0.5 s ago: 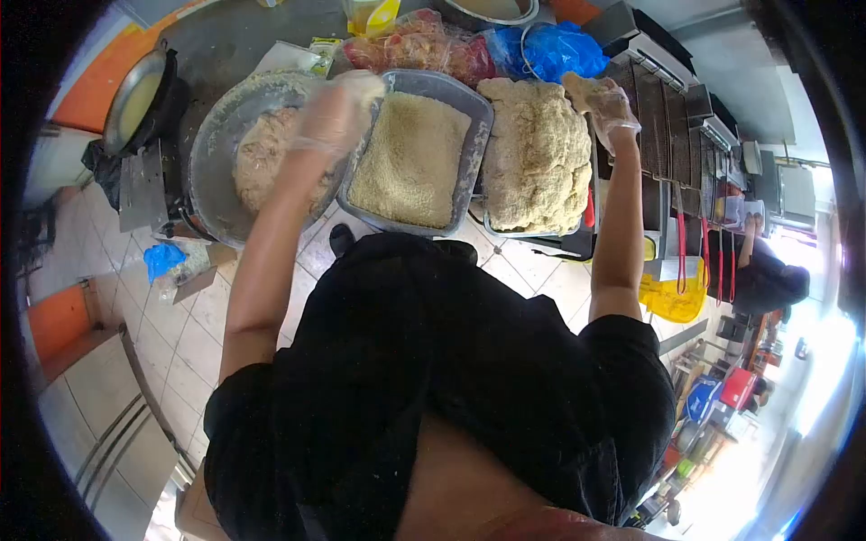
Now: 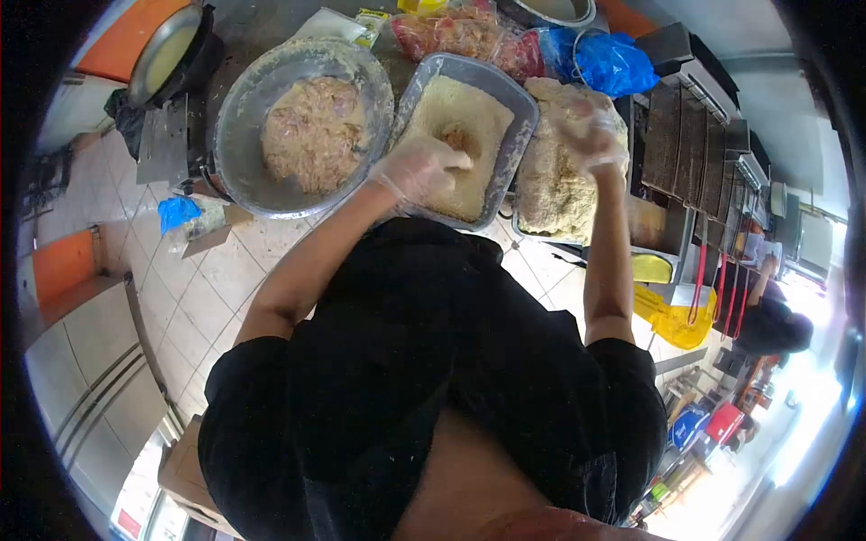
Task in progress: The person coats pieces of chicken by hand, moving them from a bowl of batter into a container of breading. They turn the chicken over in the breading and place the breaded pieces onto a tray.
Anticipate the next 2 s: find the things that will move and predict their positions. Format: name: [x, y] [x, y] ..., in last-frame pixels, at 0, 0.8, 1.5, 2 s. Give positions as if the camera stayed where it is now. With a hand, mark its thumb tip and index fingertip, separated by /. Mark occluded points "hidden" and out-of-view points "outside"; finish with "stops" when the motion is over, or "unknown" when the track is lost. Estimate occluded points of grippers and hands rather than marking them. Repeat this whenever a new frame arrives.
battered chicken piece: [457, 139] [435, 139] [443, 128] [447, 122]
battered chicken piece: hidden hidden [311, 123] [292, 165]
left hand: [449, 179]/[468, 162] [346, 106]/[333, 103] [322, 119]/[315, 114] [289, 165]/[290, 160]
right hand: [557, 119]/[575, 106] [454, 159]/[467, 133] [456, 120]/[465, 115] [451, 127]/[457, 112]

